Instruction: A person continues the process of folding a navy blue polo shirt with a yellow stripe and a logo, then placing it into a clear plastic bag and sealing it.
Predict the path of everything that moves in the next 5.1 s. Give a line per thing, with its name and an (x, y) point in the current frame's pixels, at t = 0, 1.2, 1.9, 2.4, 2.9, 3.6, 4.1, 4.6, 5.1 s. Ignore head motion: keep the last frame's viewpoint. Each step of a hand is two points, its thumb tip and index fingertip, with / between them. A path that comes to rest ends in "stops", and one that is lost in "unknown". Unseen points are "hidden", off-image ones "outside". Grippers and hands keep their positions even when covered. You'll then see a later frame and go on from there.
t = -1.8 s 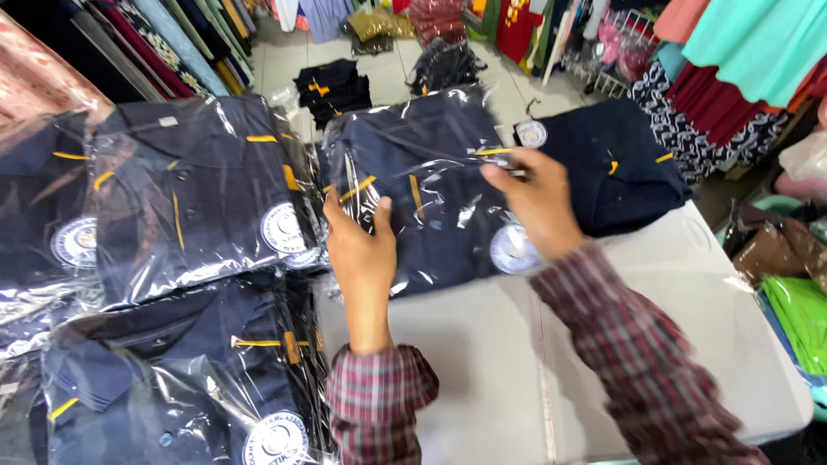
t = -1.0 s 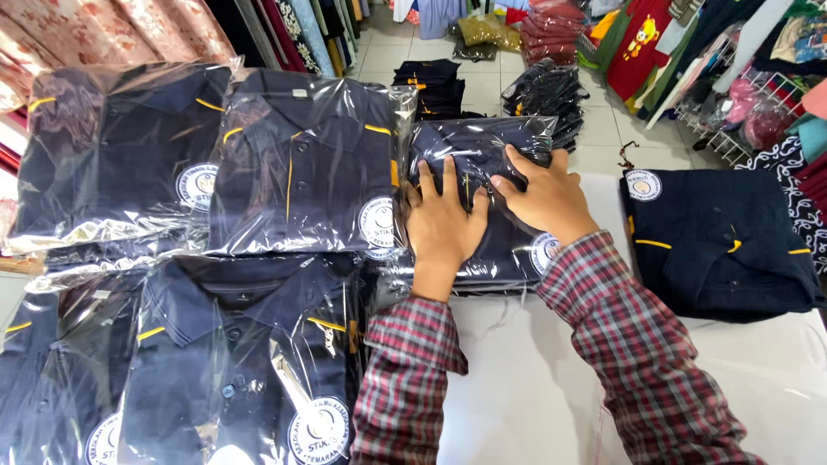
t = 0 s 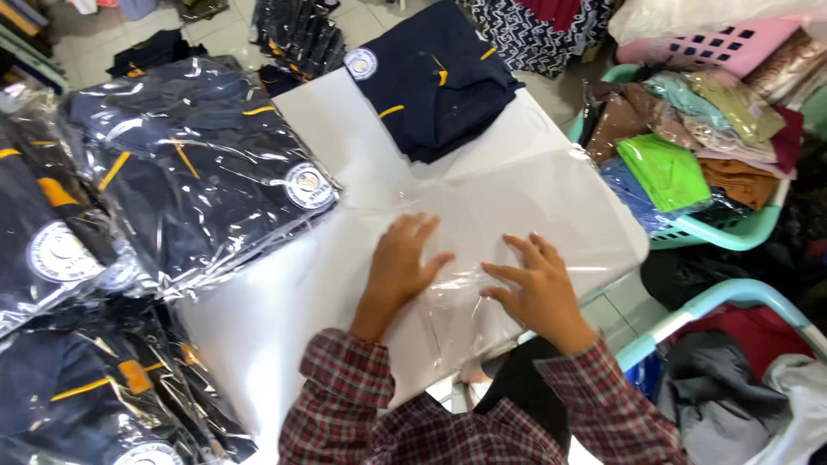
clear plastic bag: (517, 252) (493, 217) (480, 233) (451, 228) (450, 220) (434, 244) (431, 244) (424, 229) (412, 219)
left hand: (450, 258)/(436, 223) (419, 241)/(420, 236) (430, 236)/(427, 233) (412, 223)/(409, 221) (388, 220)/(385, 184) (390, 225)/(368, 211) (388, 216)/(357, 220) (438, 257)/(440, 247) (411, 241)/(368, 217)
right hand: (488, 294)/(489, 275) (529, 204)/(521, 202) (470, 214)/(465, 201) (420, 232)/(419, 220) (471, 204)/(460, 168) (467, 222)/(471, 210) (489, 209)/(502, 240) (463, 229)/(451, 198) (465, 265)/(467, 251)

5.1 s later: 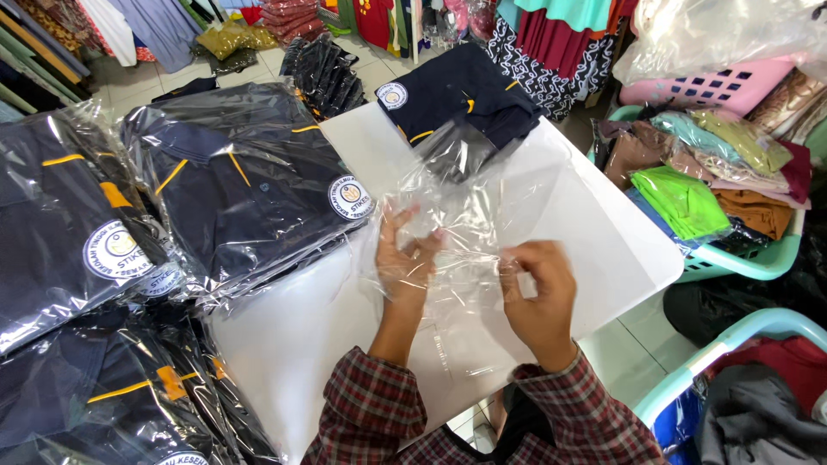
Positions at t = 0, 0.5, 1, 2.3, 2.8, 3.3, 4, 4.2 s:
clear plastic bag: (446, 230) (413, 258) (413, 270) (421, 248) (424, 262) (446, 261) (490, 260) (490, 260)
left hand: (443, 253)/(400, 231) (360, 257)/(380, 204) (396, 235)/(380, 197) (439, 311)/(438, 284) (423, 319)/(407, 294) unknown
right hand: (502, 271)/(506, 254) (468, 333)/(450, 333) (453, 355)/(439, 358) (461, 329)/(450, 270) (520, 124)/(547, 137) (509, 92)/(520, 109) (496, 85)/(498, 91) (519, 58)/(508, 83)

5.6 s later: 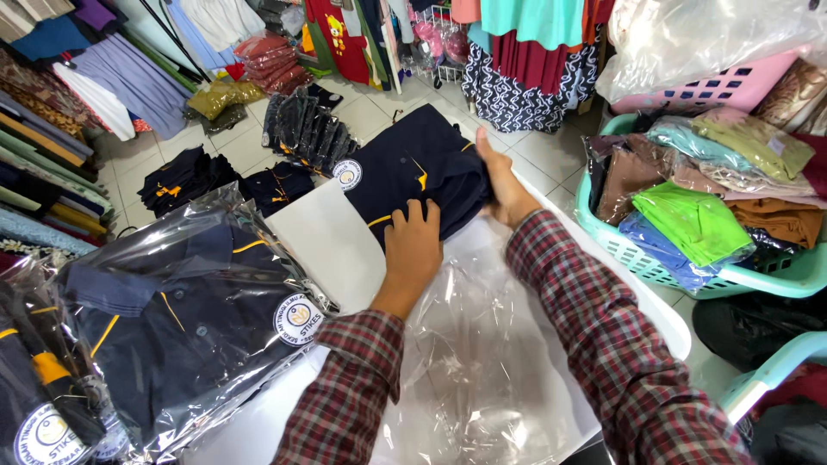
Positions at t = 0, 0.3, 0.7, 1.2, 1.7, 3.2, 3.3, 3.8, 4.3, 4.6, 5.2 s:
folded navy polo shirt: (413, 174) (415, 186) (417, 193) (457, 273) (421, 393) (442, 387) (440, 391) (448, 391) (456, 415) (454, 433) (445, 454)
left hand: (437, 247)/(430, 208) (401, 213)/(371, 228) (387, 200)/(418, 215) (301, 309)/(349, 281) (400, 449)/(402, 414) (363, 388)/(359, 400) (367, 393)/(367, 390) (367, 388)/(391, 384) (386, 405)/(405, 378) (354, 401)/(399, 388) (387, 438)/(386, 374)
right hand: (467, 133)/(489, 159) (445, 176)/(469, 178) (456, 170)/(457, 167) (567, 224)/(536, 197) (421, 315)/(390, 259) (536, 428)/(510, 405) (548, 420)/(516, 413) (559, 437)/(529, 415) (543, 403)/(523, 403) (536, 440)/(522, 399) (535, 452)/(517, 409)

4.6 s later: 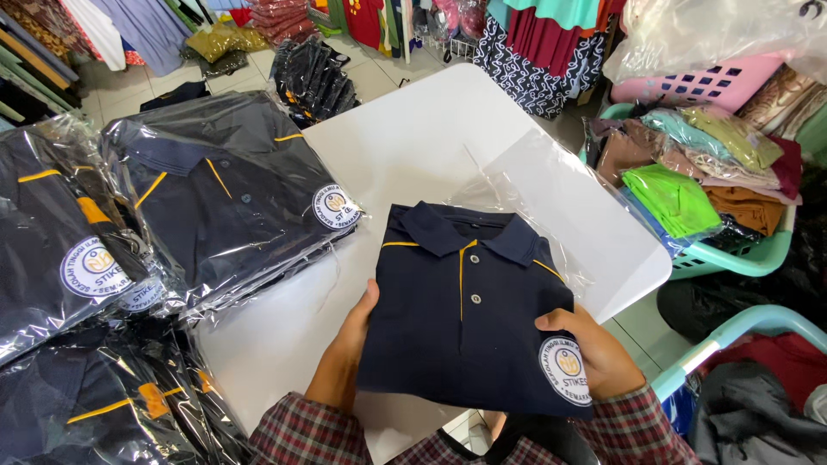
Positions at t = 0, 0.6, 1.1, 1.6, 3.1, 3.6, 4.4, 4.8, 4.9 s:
clear plastic bag: (549, 239) (549, 239) (549, 239) (549, 239) (490, 252) (476, 241) (498, 241) (497, 229) (500, 227)
folded navy polo shirt: (472, 307) (470, 312) (467, 303) (493, 296) (671, 337) (704, 356) (695, 379) (694, 370) (692, 370)
left hand: (376, 288)/(411, 291) (413, 306)/(408, 267) (431, 317)/(421, 290) (464, 371)/(427, 343) (420, 256)/(417, 231) (402, 233)/(399, 220) (482, 357)/(480, 325) (461, 277)/(465, 267) (466, 271)/(465, 261)
right hand: (537, 327)/(523, 302) (536, 335)/(519, 310) (476, 319)/(507, 284) (470, 357)/(489, 303) (666, 380)/(660, 336) (705, 400)/(698, 369) (694, 412)/(661, 377) (693, 416)/(675, 378) (691, 416)/(661, 380)

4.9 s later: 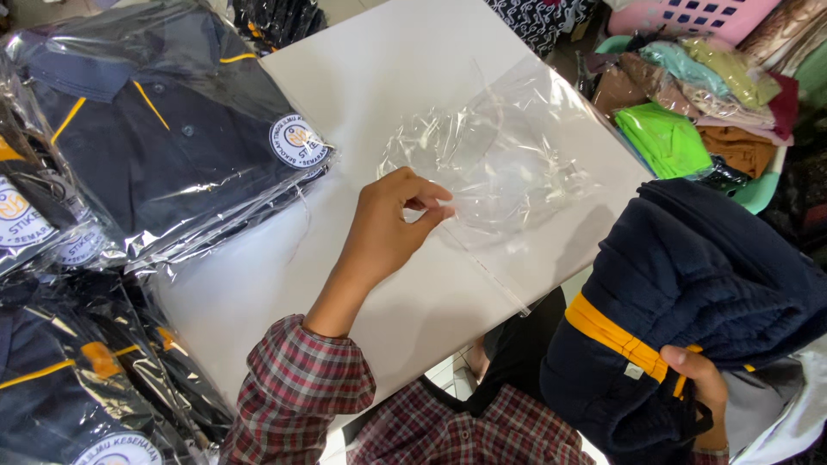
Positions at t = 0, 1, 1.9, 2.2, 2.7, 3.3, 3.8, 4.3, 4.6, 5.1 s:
clear plastic bag: (488, 168) (470, 164) (507, 182) (523, 178) (545, 172) (480, 150) (438, 150) (482, 127) (472, 130) (516, 102)
folded navy polo shirt: (678, 313) (645, 290) (675, 296) (615, 337) (501, 333) (525, 320) (519, 275) (546, 243) (538, 224) (539, 218)
left hand: (451, 217)/(450, 205) (415, 224)/(398, 233) (445, 177)/(445, 169) (492, 194)/(458, 184) (494, 185)/(461, 193) (522, 243)/(521, 217) (527, 254)/(546, 236) (526, 259)/(546, 250) (570, 293)/(550, 307) (495, 244)/(506, 233)
right hand: (674, 357)/(645, 324) (649, 333)/(630, 295) (677, 367)/(673, 332) (653, 424)/(635, 375) (505, 404)/(513, 309) (537, 360)/(541, 275) (528, 343)/(547, 247) (534, 289)/(559, 246) (546, 256)/(554, 244) (519, 245)/(544, 200)

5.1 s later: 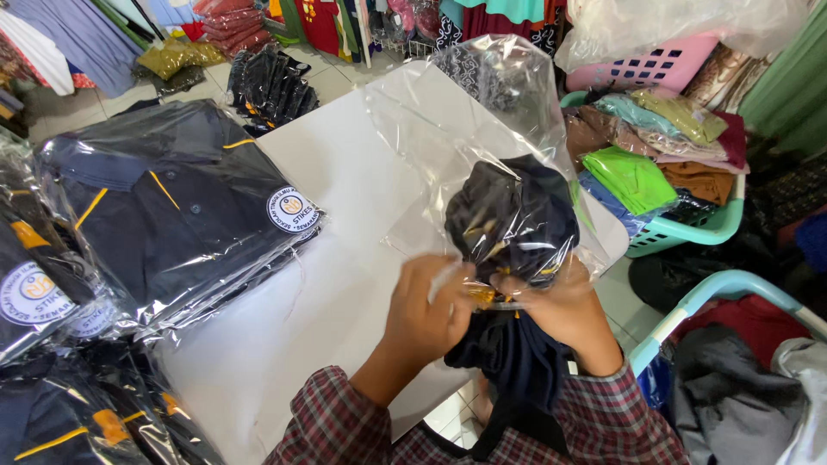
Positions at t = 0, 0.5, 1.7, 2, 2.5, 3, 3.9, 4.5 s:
clear plastic bag: (478, 161) (496, 150) (478, 160) (482, 168) (488, 179) (482, 199) (464, 214) (463, 218)
folded navy polo shirt: (510, 258) (516, 251) (482, 216) (476, 216) (483, 211) (478, 204) (459, 218) (465, 218)
left hand: (469, 285)/(477, 275) (452, 274)/(462, 262) (490, 361)/(503, 304) (460, 290)/(464, 251) (472, 293)/(464, 265) (474, 303)/(481, 292) (480, 291)/(477, 319) (483, 308)/(478, 326)
right hand: (495, 285)/(514, 242) (496, 277)/(515, 237) (464, 248)/(503, 193) (454, 238)/(488, 185) (470, 225)/(508, 201) (456, 200)/(494, 184) (473, 242)/(474, 196) (456, 287)/(434, 255)

